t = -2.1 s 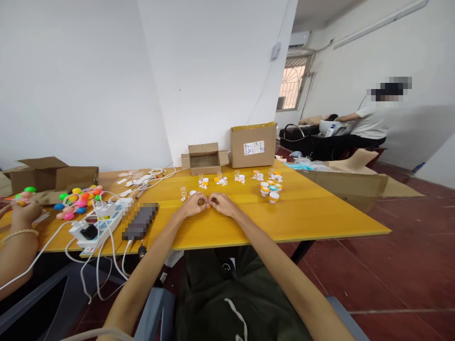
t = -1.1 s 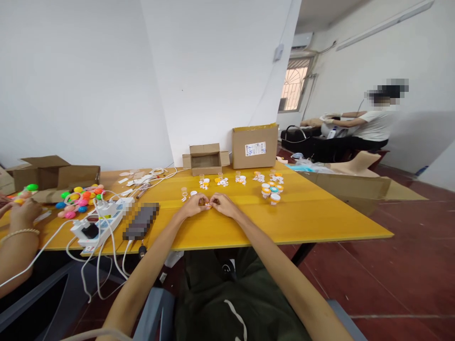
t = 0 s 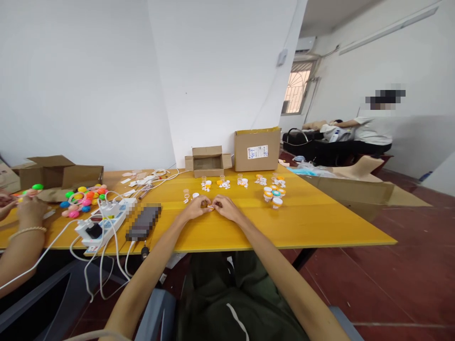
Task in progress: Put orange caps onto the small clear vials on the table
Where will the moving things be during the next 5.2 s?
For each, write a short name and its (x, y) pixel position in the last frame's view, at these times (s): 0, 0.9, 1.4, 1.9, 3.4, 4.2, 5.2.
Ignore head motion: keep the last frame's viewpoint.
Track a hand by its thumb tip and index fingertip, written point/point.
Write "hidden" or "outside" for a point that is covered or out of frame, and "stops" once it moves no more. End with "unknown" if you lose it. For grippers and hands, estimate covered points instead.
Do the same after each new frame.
left hand: (212, 210)/(211, 206) (212, 209)/(210, 209) (212, 210)/(210, 208) (211, 209)/(210, 206) (200, 207)/(201, 209) (209, 207)/(210, 207) (208, 206)/(209, 209)

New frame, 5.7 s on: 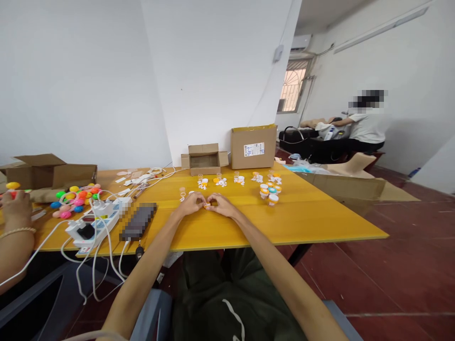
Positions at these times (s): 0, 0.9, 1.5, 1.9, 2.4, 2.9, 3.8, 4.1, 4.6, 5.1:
left hand: (204, 204)/(206, 207) (204, 204)/(205, 207) (204, 204)/(206, 206) (204, 205)/(205, 207) (204, 204)/(205, 207) (204, 205)/(205, 207) (204, 205)/(205, 208) (204, 205)/(205, 208) (205, 204)/(205, 208) (196, 202)/(197, 204)

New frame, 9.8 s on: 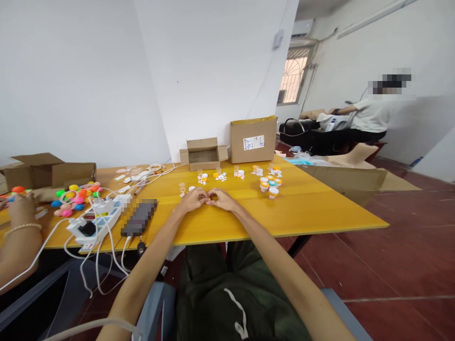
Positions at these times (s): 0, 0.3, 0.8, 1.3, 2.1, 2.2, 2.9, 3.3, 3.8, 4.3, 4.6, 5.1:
small clear vial with white top: (192, 189) (192, 189) (192, 189) (192, 189) (192, 189) (192, 189) hidden hidden hidden hidden (195, 186) (205, 189)
left hand: (205, 199)/(206, 202) (205, 200)/(207, 202) (206, 199)/(207, 202) (205, 200)/(207, 201) (192, 191)/(195, 190) (192, 192)/(195, 189) (192, 192)/(195, 191) (192, 192)/(195, 192) (190, 191)/(194, 190) (192, 191)/(194, 193) (194, 187)/(196, 188) (203, 187)/(205, 190)
right hand: (204, 205)/(204, 199) (204, 205)/(204, 199) (204, 205)/(205, 199) (204, 204)/(205, 199) (204, 205)/(205, 200) (204, 205)/(205, 199) (204, 205)/(205, 199) (204, 206)/(204, 199) (204, 205)/(204, 199) (204, 206)/(204, 199) (203, 203)/(204, 197) (206, 194)/(203, 191)

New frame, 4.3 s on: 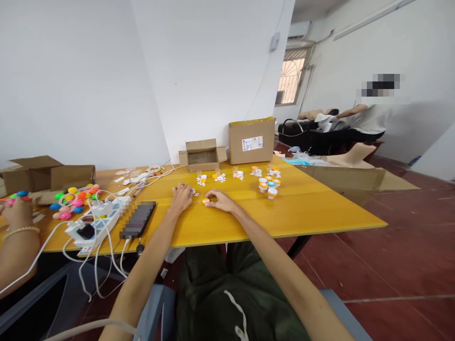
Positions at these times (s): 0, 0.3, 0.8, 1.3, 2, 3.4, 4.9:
small clear vial with white top: hidden (194, 187) (204, 190) (206, 193) (205, 195) stops
left hand: (191, 192)/(193, 195) (194, 188)/(195, 189) (202, 188)/(204, 191) (206, 191)/(206, 194) (206, 194)/(203, 198) (210, 201)/(204, 203) (210, 202)/(206, 195)
right hand: (204, 207)/(204, 200) (203, 204)/(204, 198) (206, 195)/(203, 193) (206, 193)/(205, 195) (212, 195)/(204, 194) stops

